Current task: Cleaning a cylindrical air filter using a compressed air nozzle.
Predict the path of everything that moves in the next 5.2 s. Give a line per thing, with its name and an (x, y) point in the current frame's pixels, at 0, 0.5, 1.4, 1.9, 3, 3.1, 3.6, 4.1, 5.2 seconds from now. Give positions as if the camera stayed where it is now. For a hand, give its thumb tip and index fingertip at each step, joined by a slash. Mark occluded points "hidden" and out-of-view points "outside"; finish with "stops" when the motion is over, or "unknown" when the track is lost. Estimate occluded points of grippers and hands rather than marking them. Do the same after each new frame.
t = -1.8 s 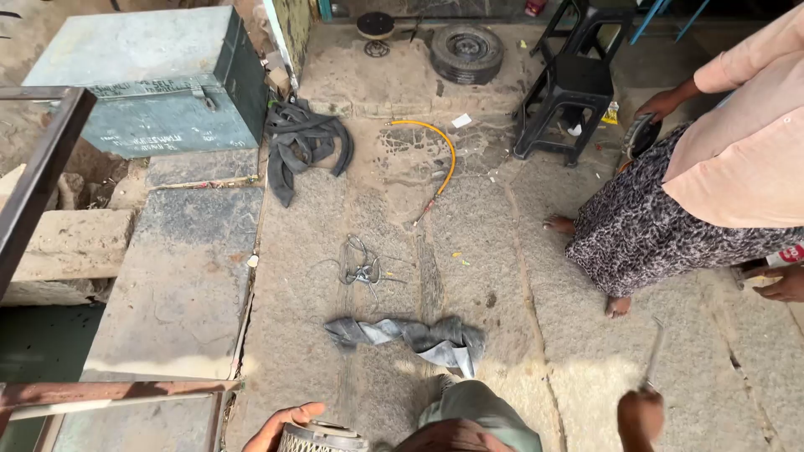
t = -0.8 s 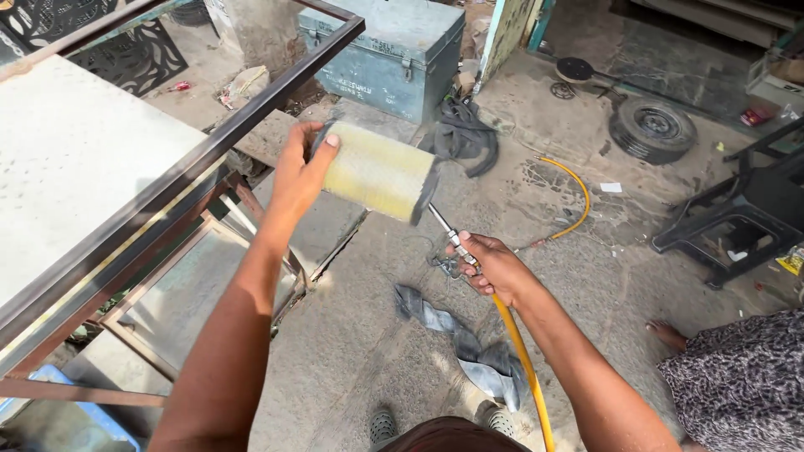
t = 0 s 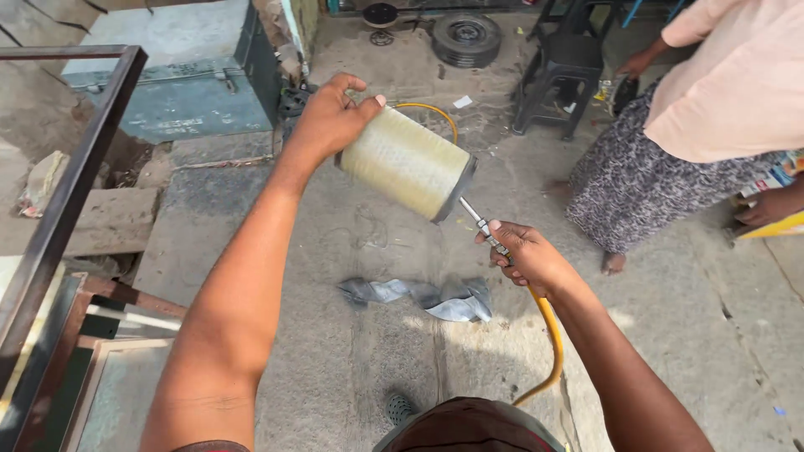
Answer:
cylindrical mesh air filter: (406, 163) (506, 293) outside outside outside outside outside outside outside
metal air nozzle with yellow hose: (484, 226) (559, 355) outside outside outside outside outside outside outside
left hand: (380, 101)/(360, 88) (485, 233)/(484, 221) outside outside outside outside outside outside outside
right hand: (493, 222)/(478, 243) (565, 363)/(551, 370) outside outside outside outside outside outside outside

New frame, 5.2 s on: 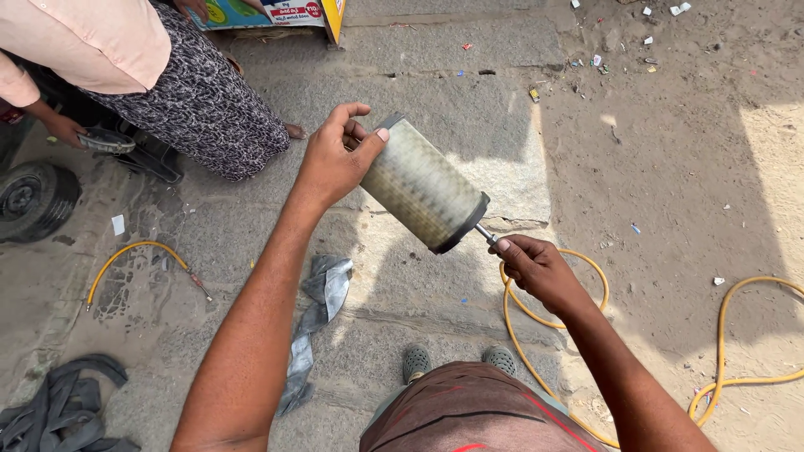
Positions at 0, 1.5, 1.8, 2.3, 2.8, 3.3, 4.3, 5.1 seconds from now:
cylindrical mesh air filter: (422, 185) (397, 198) (394, 200) (385, 211) (374, 254) (377, 249) (400, 245) (357, 261)
metal air nozzle with yellow hose: (491, 237) (473, 239) (474, 237) (469, 245) (467, 275) (455, 272) (436, 329) (495, 233)
left hand: (385, 137)/(366, 111) (372, 137)/(348, 104) (369, 135)/(345, 106) (357, 144)/(333, 117) (320, 204)/(308, 191) (288, 200)/(305, 200) (351, 222)/(380, 210) (324, 231)/(354, 236)
right hand: (501, 243)/(490, 257) (484, 243)/(474, 259) (482, 241)/(474, 258) (478, 249)/(470, 263) (477, 277)/(469, 288) (454, 272)/(451, 285) (436, 351)/(453, 364) (484, 242)/(487, 264)

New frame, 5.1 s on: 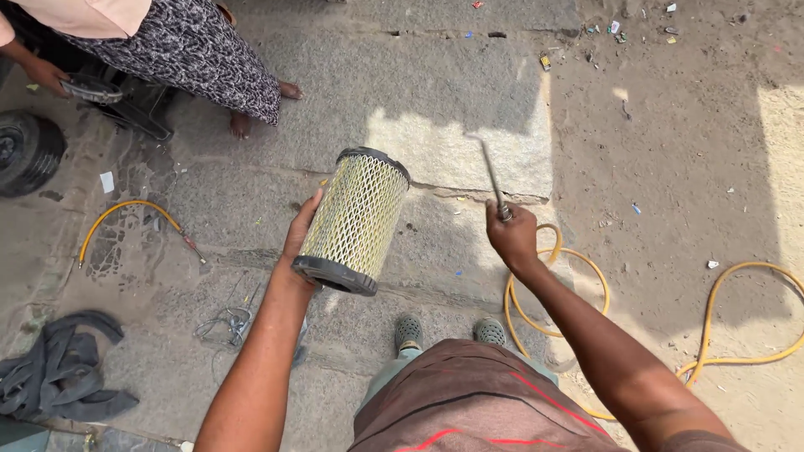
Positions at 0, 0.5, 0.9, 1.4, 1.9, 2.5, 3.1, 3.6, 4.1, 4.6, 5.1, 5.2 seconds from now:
cylindrical mesh air filter: (354, 221) (363, 222) (361, 215) (367, 213) (364, 211) (379, 219) (378, 219) (381, 214) (386, 208) (390, 218) (387, 214) (390, 220)
metal air nozzle with yellow hose: (498, 195) (490, 201) (488, 207) (476, 220) (464, 242) (483, 214) (488, 211) (476, 237) (472, 242) (504, 212) (468, 264) (497, 224)
left hand: (320, 189)/(351, 195) (326, 196)/(361, 204) (322, 193)/(354, 194) (336, 189)/(364, 192) (332, 180)/(366, 187) (349, 187)/(377, 195) (350, 183)/(380, 194) (358, 180)/(382, 191) (361, 179)/(385, 187) (369, 183)/(394, 197) (366, 179)/(392, 190) (370, 185)/(394, 198)
right hand: (486, 204)/(488, 227) (479, 206)/(480, 224) (478, 209)/(475, 218) (476, 225)/(488, 238) (464, 246)/(478, 250) (483, 222)/(492, 235) (484, 222)/(492, 238) (477, 245)/(487, 252) (470, 250)/(485, 262) (497, 221)/(504, 240) (470, 272)/(484, 279) (491, 235)/(499, 254)

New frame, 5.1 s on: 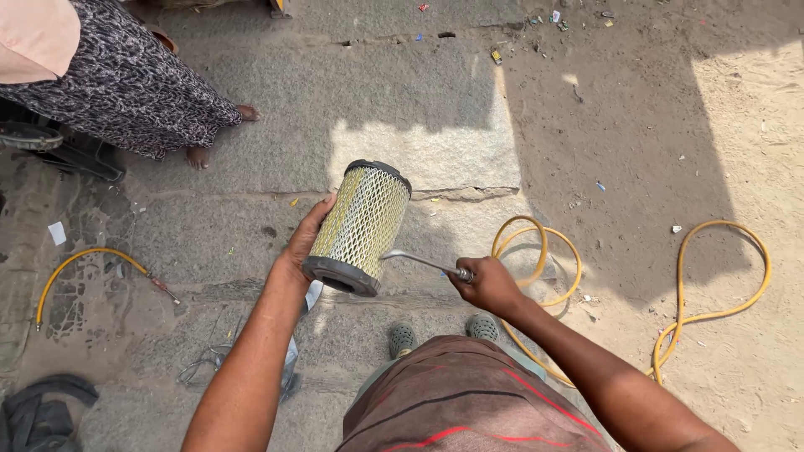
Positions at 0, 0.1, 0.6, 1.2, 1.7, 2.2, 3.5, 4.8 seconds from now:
cylindrical mesh air filter: (358, 227) (362, 233) (354, 223) (363, 225) (365, 220) (368, 197) (330, 143) (387, 190)
metal air nozzle with yellow hose: (445, 267) (469, 224) (445, 262) (462, 230) (466, 255) (483, 208) (486, 217) (465, 235)
left hand: (333, 194)/(360, 202) (338, 199)/(364, 210) (330, 187)/(358, 195) (334, 192)/(364, 201) (337, 196)/(363, 200) (376, 241)/(393, 184) (304, 154)/(318, 144) (334, 128)/(279, 69)
right hand: (448, 275)/(462, 281) (464, 236)/(474, 254) (446, 271)/(462, 277) (464, 241)/(475, 255) (466, 266)/(480, 272) (485, 224)/(499, 229) (472, 236)/(494, 246) (470, 239)/(472, 259)

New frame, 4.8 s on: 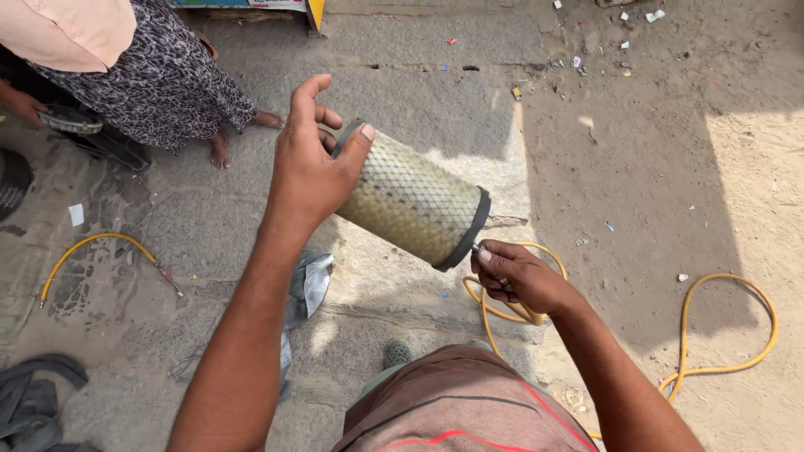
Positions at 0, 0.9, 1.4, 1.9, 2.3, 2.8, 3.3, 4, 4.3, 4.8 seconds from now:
metal air nozzle with yellow hose: (477, 250) (479, 252) (480, 252) (478, 254) (479, 252) (482, 251) (482, 253) (483, 257) (489, 254) (511, 260)
left hand: (367, 135)/(324, 78) (380, 129)/(350, 85) (381, 136)/(352, 95) (378, 141)/(351, 95) (381, 137)/(351, 100) (380, 135)/(351, 100) (371, 132)/(346, 101) (367, 130)/(344, 116) (346, 120)/(340, 125) (319, 117)/(348, 130)
right hand: (482, 254)/(481, 274) (485, 258)/(488, 278) (485, 257)/(488, 280) (485, 263)/(487, 281) (487, 260)/(487, 278) (487, 257)/(489, 277) (490, 259)/(487, 278) (491, 263)/(490, 282) (495, 260)/(499, 282) (526, 271)/(527, 293)

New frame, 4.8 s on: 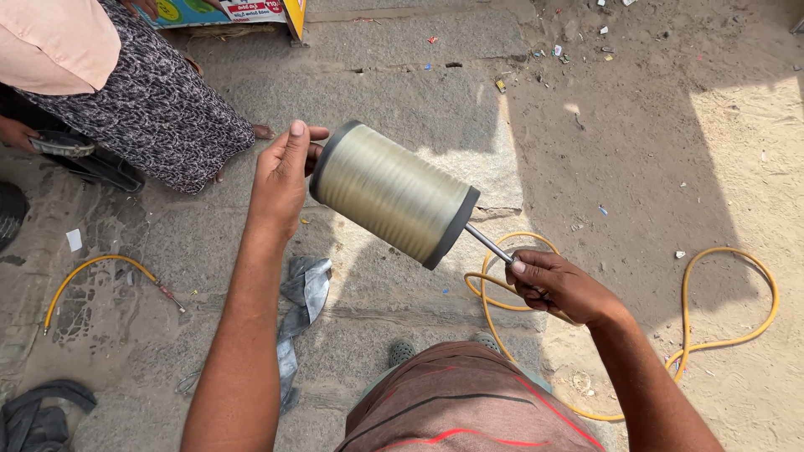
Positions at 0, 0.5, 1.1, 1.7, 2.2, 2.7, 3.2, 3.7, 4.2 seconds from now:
cylindrical mesh air filter: (393, 195) (400, 198) (396, 198) (417, 225) (421, 223) (421, 222) (407, 228) stops
metal air nozzle with yellow hose: (501, 254) (493, 256) (490, 258) (489, 270) (482, 270) (495, 275) (487, 276) stops
left hand: (298, 125)/(329, 136) (327, 130)/(339, 137) (322, 129)/(337, 138) (367, 154)/(358, 162) (364, 160)/(362, 166) (351, 159)/(358, 151) (333, 161)/(341, 157) (333, 167)/(339, 157) (335, 169)/(342, 164)
right hand: (516, 263)/(519, 285) (507, 267)/(509, 288) (504, 269)/(504, 289) (472, 289)/(481, 287) (464, 292)/(473, 289) (477, 299)/(483, 296) (471, 302)/(488, 300) stops

